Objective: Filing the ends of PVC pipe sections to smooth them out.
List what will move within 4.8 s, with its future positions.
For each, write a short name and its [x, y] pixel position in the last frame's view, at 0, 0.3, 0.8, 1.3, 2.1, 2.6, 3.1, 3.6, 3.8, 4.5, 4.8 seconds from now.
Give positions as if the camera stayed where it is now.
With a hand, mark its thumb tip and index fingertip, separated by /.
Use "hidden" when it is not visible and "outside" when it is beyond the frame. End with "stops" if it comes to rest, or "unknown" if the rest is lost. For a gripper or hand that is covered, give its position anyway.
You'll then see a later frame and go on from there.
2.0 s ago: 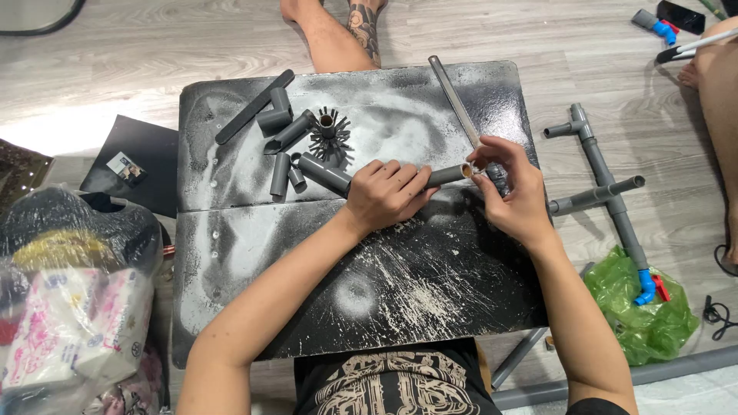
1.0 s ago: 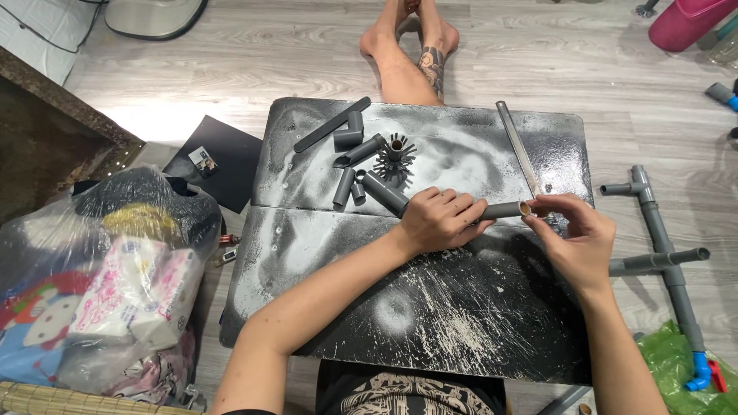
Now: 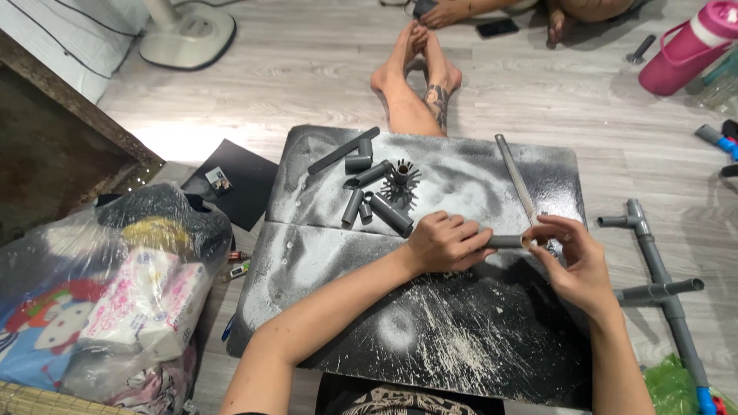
gray PVC pipe section: [498, 241] [498, 247] [496, 250] [496, 241] [497, 233] [484, 235] [485, 241] stops
small dark sandpaper piece: [535, 240] [535, 249] [534, 251] [534, 241] [537, 234] [535, 236] [535, 236] [547, 236] [549, 234] [561, 236] [561, 237]
right hand: [533, 247]/[542, 216] [536, 256]/[539, 225] [538, 259]/[536, 230] [537, 251]/[544, 223] [545, 239]/[549, 227] [551, 237]/[547, 227] [550, 236]/[548, 230] [564, 233]/[560, 228] [565, 232]/[564, 227] [576, 234]/[571, 230] [577, 233]/[571, 231]

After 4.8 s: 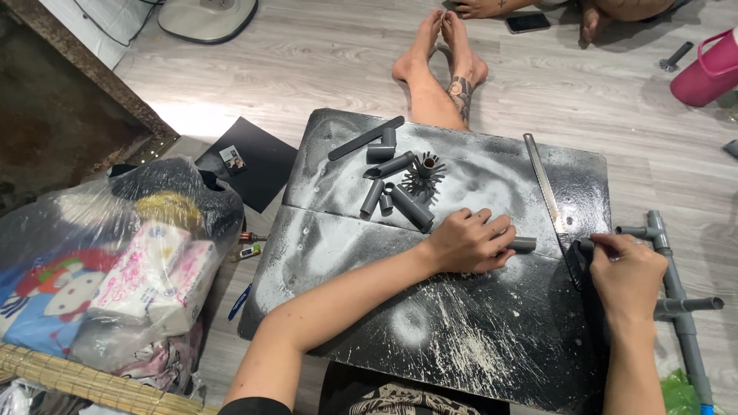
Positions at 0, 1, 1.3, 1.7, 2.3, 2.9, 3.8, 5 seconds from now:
right hand: [600, 242]/[595, 239] [593, 242]/[587, 238] [595, 241]/[590, 237] [608, 244]/[603, 241] [634, 255]/[643, 265] [646, 260]/[646, 260] [583, 240]/[594, 246] [577, 241]/[577, 239]

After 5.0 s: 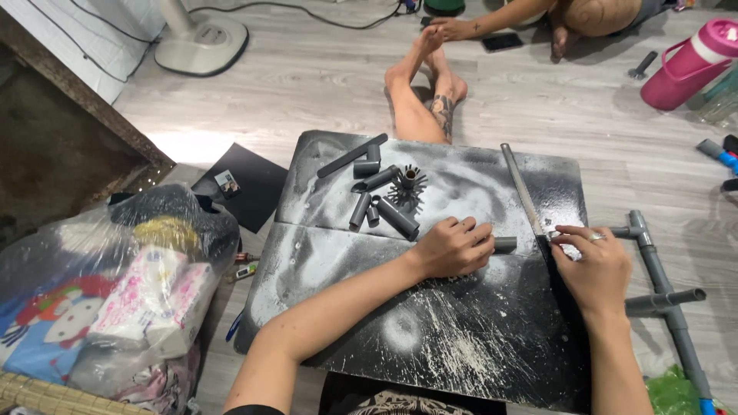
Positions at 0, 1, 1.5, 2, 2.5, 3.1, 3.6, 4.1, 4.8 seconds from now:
small dark sandpaper piece: [553, 239] [540, 237] [542, 233] [536, 239] [541, 239] [542, 242] [547, 242] [550, 243] [578, 233]
left hand: [489, 253]/[484, 240] [491, 247]/[484, 236] [493, 253]/[487, 238] [491, 246]/[490, 237] [495, 245]/[490, 237] [500, 260]/[488, 247] stops
right hand: [556, 241]/[556, 238] [545, 241]/[547, 239] [550, 239]/[553, 239] [545, 243]/[549, 244] [548, 248]/[548, 244] [550, 244]/[557, 241] [551, 246]/[561, 246] [554, 242]/[569, 243] [579, 240]/[587, 244]

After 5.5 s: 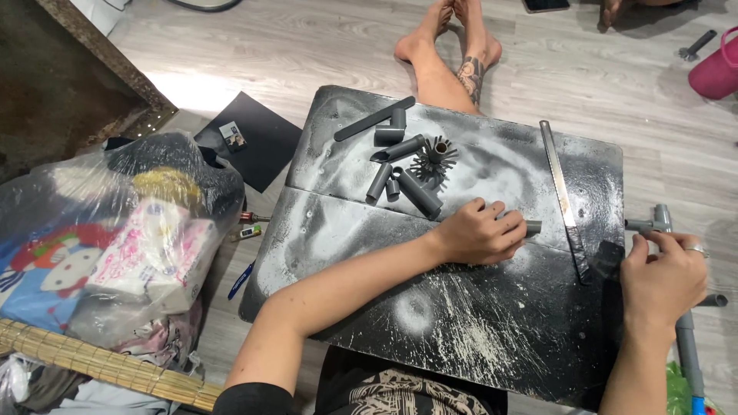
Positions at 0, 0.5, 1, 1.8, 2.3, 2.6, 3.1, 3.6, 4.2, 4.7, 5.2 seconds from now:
small dark sandpaper piece: [638, 232] [627, 234] [623, 236] [626, 231] [623, 227] [622, 229] [620, 226] stops
right hand: [642, 249]/[644, 245] [628, 249]/[632, 246] [626, 251]/[631, 245] [626, 247]/[629, 242] [632, 245]/[628, 240] [638, 245]/[631, 237] [618, 239]/[620, 244] [616, 235]/[617, 244] [619, 239]/[622, 247] [616, 237]/[617, 244] [617, 238]/[617, 244]

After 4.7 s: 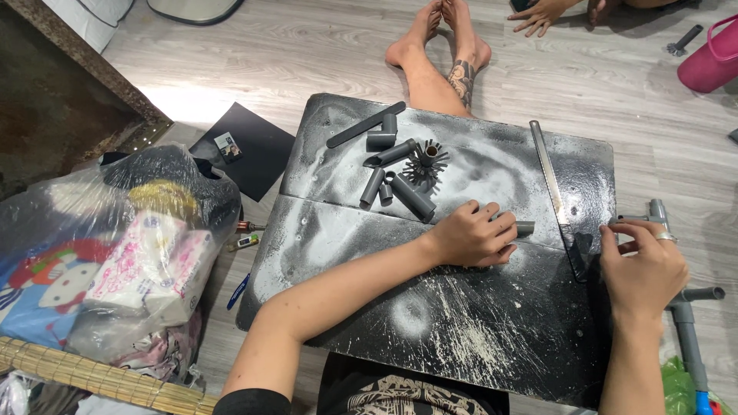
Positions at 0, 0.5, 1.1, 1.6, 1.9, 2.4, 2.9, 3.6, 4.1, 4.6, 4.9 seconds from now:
left hand: [514, 245]/[500, 228] [515, 246]/[498, 230] [511, 243]/[498, 228] [510, 242]/[499, 228] [510, 242]/[498, 228] [515, 245]/[499, 229] [504, 243]/[505, 225] [510, 234]/[510, 224] [510, 231]/[515, 223] [504, 217]/[518, 203] [500, 212]/[512, 197]

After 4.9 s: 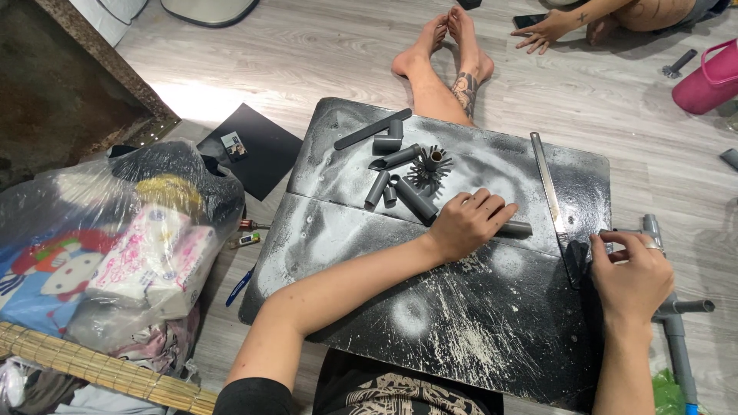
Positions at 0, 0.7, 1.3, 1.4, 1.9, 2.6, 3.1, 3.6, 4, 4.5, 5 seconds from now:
left hand: [500, 216]/[512, 203] [507, 224]/[495, 212] [507, 228]/[495, 225] [505, 229]/[493, 225] [491, 229]/[496, 212] [519, 238]/[494, 228] [499, 238]/[498, 226] [503, 211]/[503, 200] [507, 221]/[495, 207] [509, 223]/[485, 219] [507, 221]/[491, 209]

